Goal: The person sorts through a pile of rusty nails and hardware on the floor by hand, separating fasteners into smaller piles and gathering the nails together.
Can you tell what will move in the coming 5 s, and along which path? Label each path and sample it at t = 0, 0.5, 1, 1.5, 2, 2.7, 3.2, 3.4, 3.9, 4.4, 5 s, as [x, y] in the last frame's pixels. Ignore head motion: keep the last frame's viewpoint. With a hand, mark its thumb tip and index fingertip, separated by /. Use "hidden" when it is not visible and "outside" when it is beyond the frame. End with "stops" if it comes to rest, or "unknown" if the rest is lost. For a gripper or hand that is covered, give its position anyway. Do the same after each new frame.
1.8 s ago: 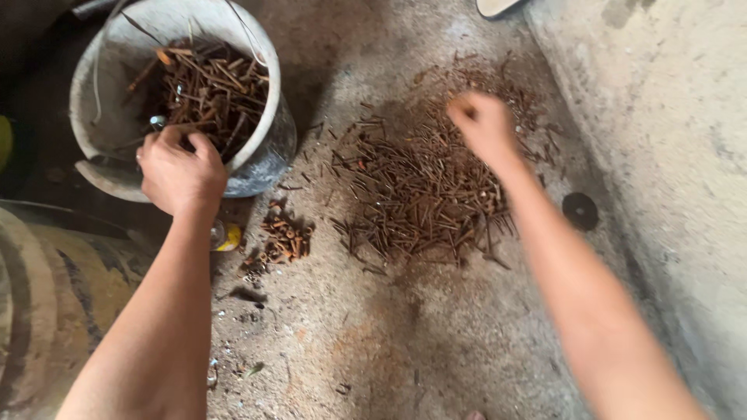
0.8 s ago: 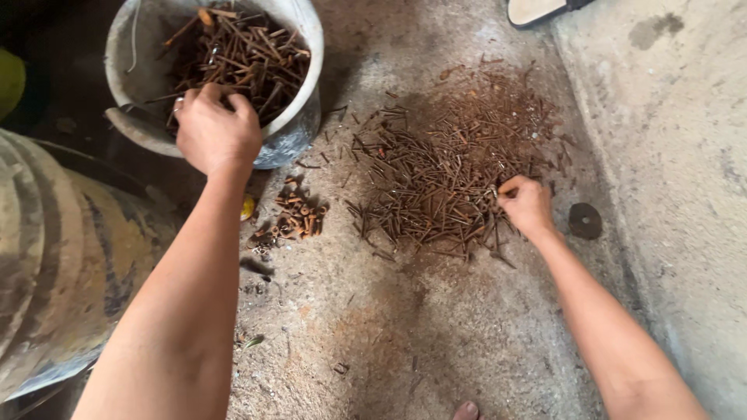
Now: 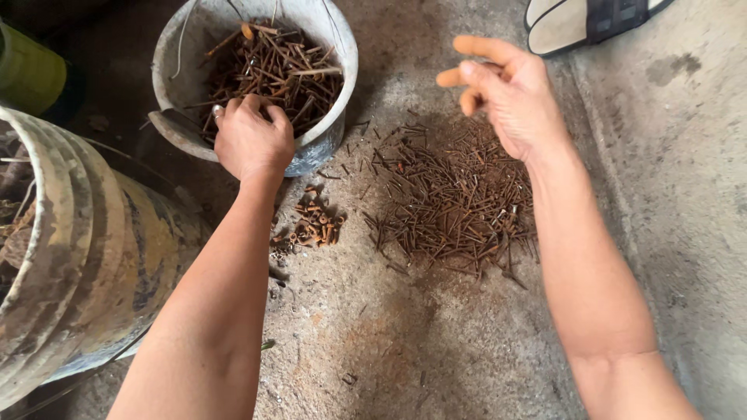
right hand: [468, 74]/[460, 54] [505, 221]/[512, 215] [507, 196]/[513, 192] [476, 178]/[470, 179] [488, 240]/[493, 237] [398, 239]/[392, 237] [462, 193]/[450, 178] [515, 175]/[506, 166] [493, 244]/[498, 229] [516, 234]/[516, 234] [458, 144]/[456, 134]

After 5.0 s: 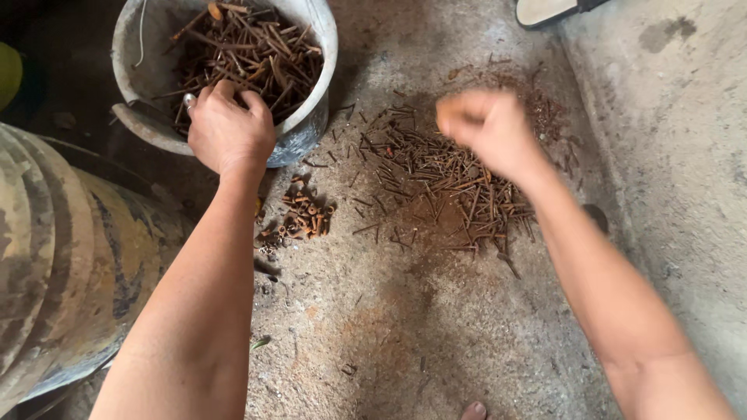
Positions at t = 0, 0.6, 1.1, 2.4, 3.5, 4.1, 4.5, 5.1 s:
right hand: [442, 121]/[440, 110] [448, 177]/[449, 174] [422, 20]/outside [486, 111]/[486, 104] [412, 23]/[421, 18] [506, 180]/[507, 175] [481, 176]/[487, 170] [334, 209]/[332, 195]

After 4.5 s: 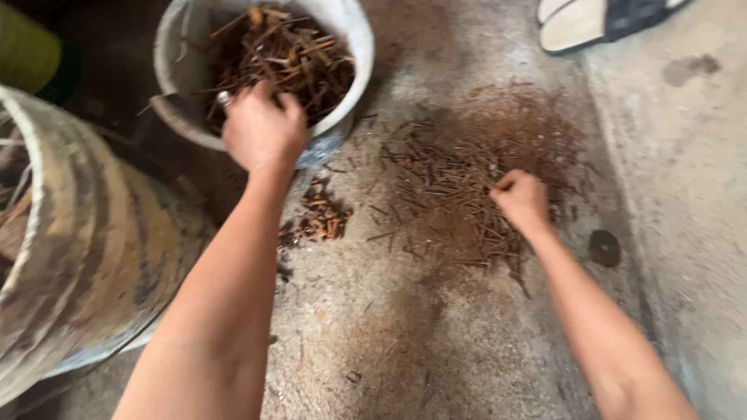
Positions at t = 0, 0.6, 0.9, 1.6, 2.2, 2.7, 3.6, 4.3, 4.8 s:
right hand: [492, 190]/[498, 185] [348, 214]/[346, 200] [511, 180]/[509, 174] [513, 201]/[517, 195] [346, 215]/[343, 209] [480, 200]/[483, 197] [342, 220]/[348, 214] [327, 205]/[330, 202] [407, 192]/[390, 177]

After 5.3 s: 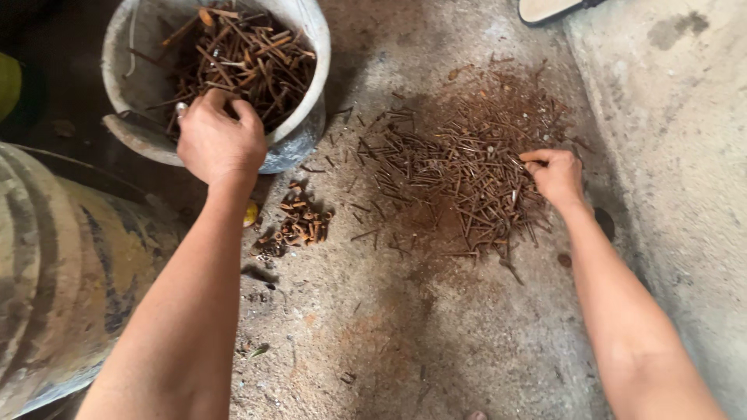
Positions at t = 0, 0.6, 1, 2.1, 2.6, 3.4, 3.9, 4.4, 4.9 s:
small rusty washer: [565, 259] [565, 259] [565, 259] [565, 259] [474, 244] [326, 219] hidden hidden hidden
right hand: [527, 164]/[523, 153] [534, 168]/[532, 162] [447, 51]/[450, 41] [349, 216]/[351, 206] [546, 251]/[557, 245] [326, 226]/[325, 218] [515, 208]/[512, 203] [538, 199]/[532, 190] [475, 34]/[470, 34]

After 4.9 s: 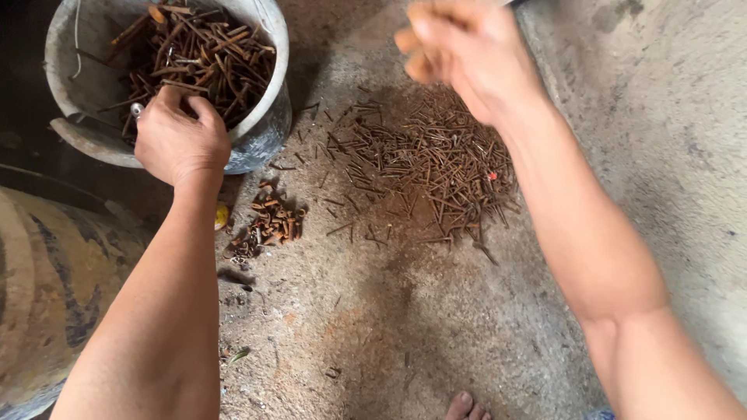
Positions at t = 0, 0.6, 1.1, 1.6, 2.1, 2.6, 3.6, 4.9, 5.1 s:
small bunch of rusty nails: hidden hidden hidden hidden [483, 168] [406, 106] hidden hidden hidden
right hand: [425, 24]/[420, 24] [500, 190]/[511, 189] [311, 232]/[312, 226] [479, 221]/[461, 203] [493, 179]/[492, 173] [422, 104]/[419, 105] [449, 164]/[450, 161] [450, 207]/[452, 206] [441, 207]/[447, 210]

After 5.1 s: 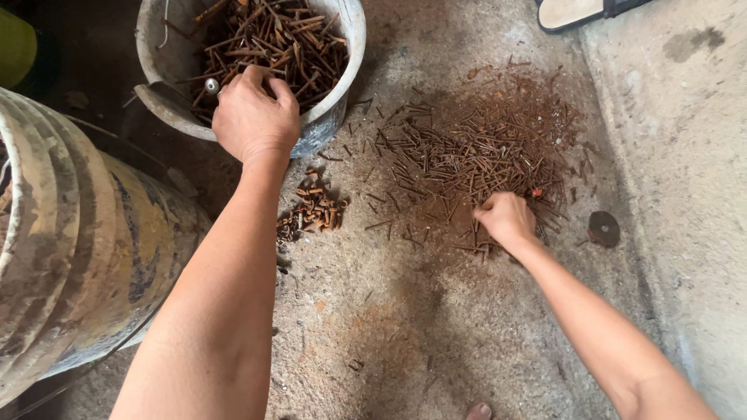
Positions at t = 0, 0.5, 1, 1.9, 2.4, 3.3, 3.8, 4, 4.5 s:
right hand: [477, 214]/[481, 217] [499, 200]/[503, 195] [393, 69]/[393, 70] [464, 154]/[460, 149] [513, 136]/[500, 130] [336, 196]/[338, 193] [475, 129]/[477, 123] [494, 120]/[497, 116] [459, 125]/[459, 122]

